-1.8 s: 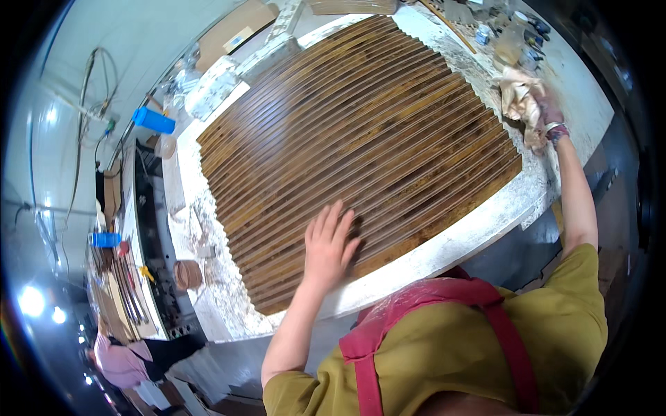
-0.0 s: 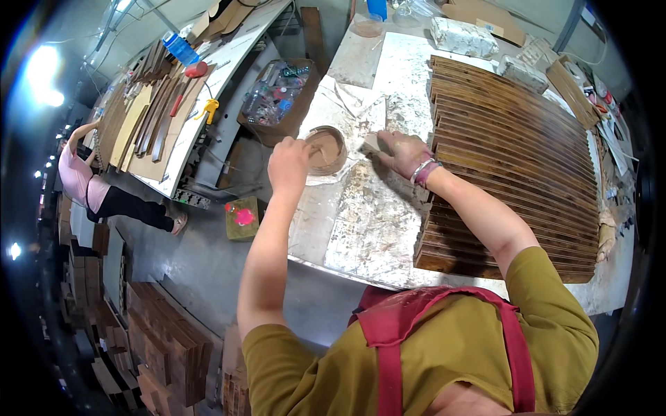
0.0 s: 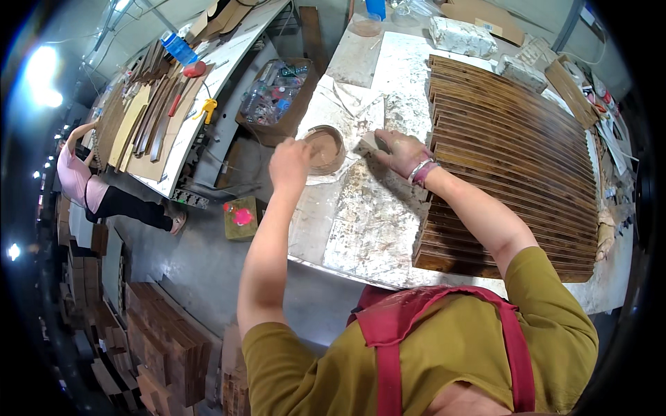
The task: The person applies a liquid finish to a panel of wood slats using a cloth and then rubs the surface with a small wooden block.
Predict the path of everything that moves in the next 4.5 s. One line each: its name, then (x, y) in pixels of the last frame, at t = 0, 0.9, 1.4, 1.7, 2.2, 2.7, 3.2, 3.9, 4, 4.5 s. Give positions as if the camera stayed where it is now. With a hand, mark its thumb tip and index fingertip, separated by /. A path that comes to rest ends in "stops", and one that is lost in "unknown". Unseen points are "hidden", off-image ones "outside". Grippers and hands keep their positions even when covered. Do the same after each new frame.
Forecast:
small rectangular block: (367, 145) hidden hidden hidden (335, 147) (337, 145) (315, 134) (319, 143) (320, 143) (318, 124)
thin flat stirring stick: (315, 150) hidden hidden (287, 155) (310, 161) (322, 154) (308, 153) (303, 152) (302, 146) (302, 152)
left hand: (312, 149)/(306, 150) (286, 148)/(289, 156) (291, 147)/(294, 152) (279, 157)/(281, 161) (298, 159)/(301, 161) (306, 160)/(308, 164) (296, 157)/(300, 166) (297, 156)/(299, 162) (292, 155)/(295, 160) (294, 155)/(300, 162)
right hand: (376, 151)/(378, 136) (337, 142)/(344, 136) (338, 136)/(344, 132) (331, 138)/(338, 133) (348, 134)/(339, 144) (348, 134)/(337, 144) (317, 140)/(323, 132) (335, 132)/(330, 140) (337, 133)/(332, 141) (328, 127)/(325, 128)

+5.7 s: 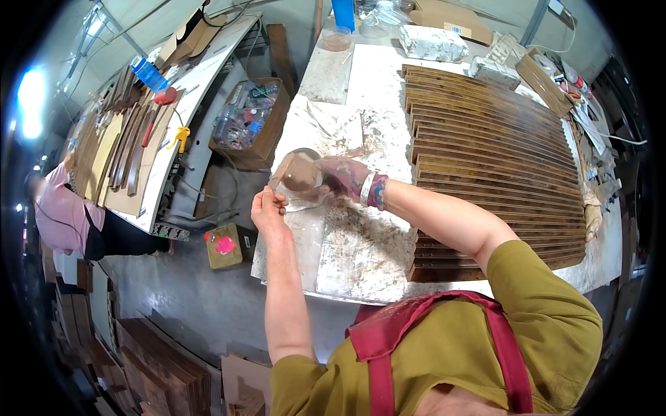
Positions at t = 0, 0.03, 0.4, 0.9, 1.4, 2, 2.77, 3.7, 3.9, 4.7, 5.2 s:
small rectangular block: (302, 171) (305, 169) (285, 157) (302, 154) (311, 160) (308, 169) (308, 167) (292, 148) (311, 144) (416, 246) (443, 245)
thin flat stirring stick: (280, 174) (280, 174) (286, 184) (295, 171) (276, 171) (278, 169) (281, 175) (297, 180) (291, 178) hidden hidden
left hand: (267, 186)/(273, 193) (265, 186)/(271, 193) (278, 186)/(284, 193) (281, 186)/(286, 189) (270, 186)/(274, 190) (272, 179)/(276, 183) (276, 183)/(280, 188) (293, 182)/(289, 188) (289, 181)/(283, 184) (404, 272)/(397, 253) (407, 269)/(399, 252)
right hand: (313, 160)/(311, 167) (313, 160)/(311, 164) (295, 163)/(298, 156) (313, 146)/(305, 154) (322, 151)/(317, 162) (317, 158)/(315, 166) (313, 160)/(310, 167) (298, 152)/(299, 148) (322, 147)/(311, 150) (428, 256)/(434, 238) (442, 259)/(450, 248)

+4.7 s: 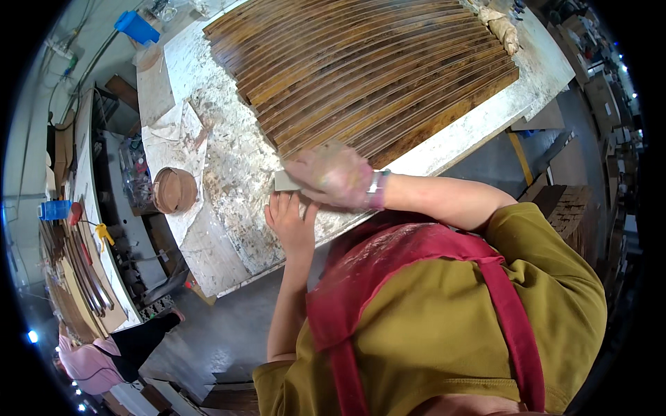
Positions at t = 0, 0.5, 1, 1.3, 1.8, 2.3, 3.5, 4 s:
small rectangular block: (288, 180) (317, 158) (311, 184) (470, 74) (475, 50) (304, 123) (238, 76) outside
left hand: (317, 203)/(297, 191) (316, 200)/(297, 190) (314, 199)/(288, 182) (311, 201)/(284, 184) (303, 215)/(280, 192) (322, 208)/(294, 189) (230, 152)/(219, 141) (232, 126)/(221, 117)
right hand: (308, 180)/(301, 160) (328, 171)/(326, 155) (338, 178)/(333, 169) (463, 82)/(464, 81) (470, 59)/(472, 55) (326, 121)/(318, 117) (253, 78)/(252, 79) (345, 5)/(349, 13)

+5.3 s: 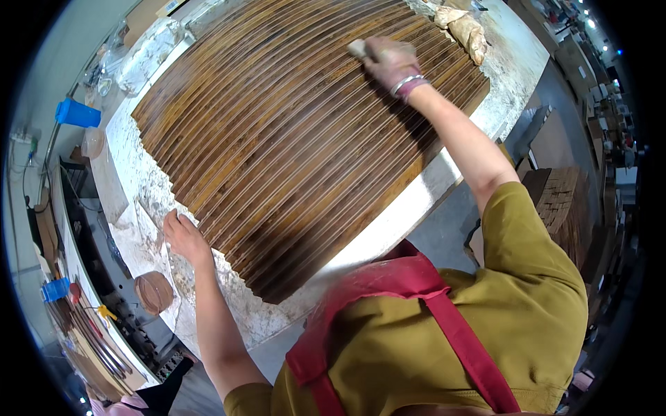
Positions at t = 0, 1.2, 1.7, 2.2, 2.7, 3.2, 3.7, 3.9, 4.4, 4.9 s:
small rectangular block: (359, 49) (251, 155) (327, 112) (295, 154) (358, 103) (330, 147) (342, 194) (400, 95) (430, 67) (409, 119)
left hand: (180, 219)/(174, 213) (186, 218)/(175, 211) (181, 217)/(172, 211) (184, 215)/(175, 209) (182, 212)/(173, 209) (177, 217)/(168, 212) (171, 223)/(162, 217) (249, 240)/(234, 220) (398, 227)/(397, 199) (391, 233)/(391, 206)
right hand: (343, 62)/(350, 63) (268, 151)/(274, 147) (337, 126)/(329, 123) (297, 172)/(290, 163) (347, 121)/(348, 116) (354, 152)/(352, 144) (360, 174)/(358, 158) (403, 105)/(406, 105) (433, 75)/(432, 77) (428, 114)/(428, 119)

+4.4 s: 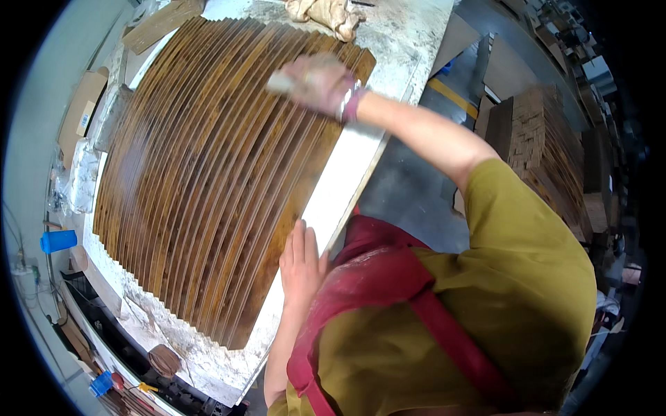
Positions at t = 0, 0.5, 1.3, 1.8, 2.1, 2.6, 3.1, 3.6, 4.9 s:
stained cream cloth: (325, 15) (325, 15) (325, 15) (285, 3) (91, 285) (242, 247) (243, 245) (244, 247) (192, 270)
small rectangular block: (280, 82) (279, 150) (384, 71) (365, 57) (364, 54) (297, 142) (310, 89) (306, 44) (242, 52)
left hand: (322, 253)/(307, 230) (320, 259)/(307, 236) (311, 98)/(309, 77) (268, 6)/(257, 11) (74, 305)/(56, 304) (274, 253)/(241, 242) (278, 252)/(241, 244) (279, 250)/(244, 245) (184, 268)/(173, 271)
right hand: (286, 89)/(289, 90) (300, 132)/(304, 136) (390, 85)/(386, 71) (379, 58)/(363, 58) (376, 51)/(362, 56) (310, 137)/(299, 142) (313, 71)/(328, 73) (309, 42)/(326, 51) (235, 55)/(252, 56)

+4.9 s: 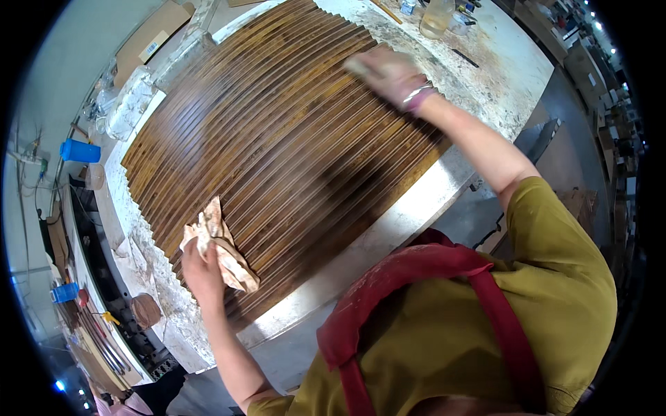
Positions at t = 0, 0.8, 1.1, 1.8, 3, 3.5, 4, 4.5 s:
stained cream cloth: (216, 248) (200, 228) (200, 227) (203, 221) (190, 204) (191, 202) (191, 200) (182, 189)
small rectangular block: (356, 66) (376, 83) (356, 118) (440, 58) (314, 85) (393, 35) (347, 63) (215, 141)
left hand: (210, 243)/(197, 240) (199, 211)/(187, 197) (200, 210)/(187, 196) (201, 207)/(190, 193) (184, 192)/(173, 181) (186, 187)/(174, 179) (189, 188)/(177, 178) (178, 176)/(168, 167)
right hand: (350, 67)/(362, 72) (374, 86)/(396, 93) (368, 113)/(375, 117) (438, 53)/(441, 54) (323, 86)/(333, 86) (388, 36)/(401, 44) (344, 61)/(361, 71) (213, 149)/(211, 140)

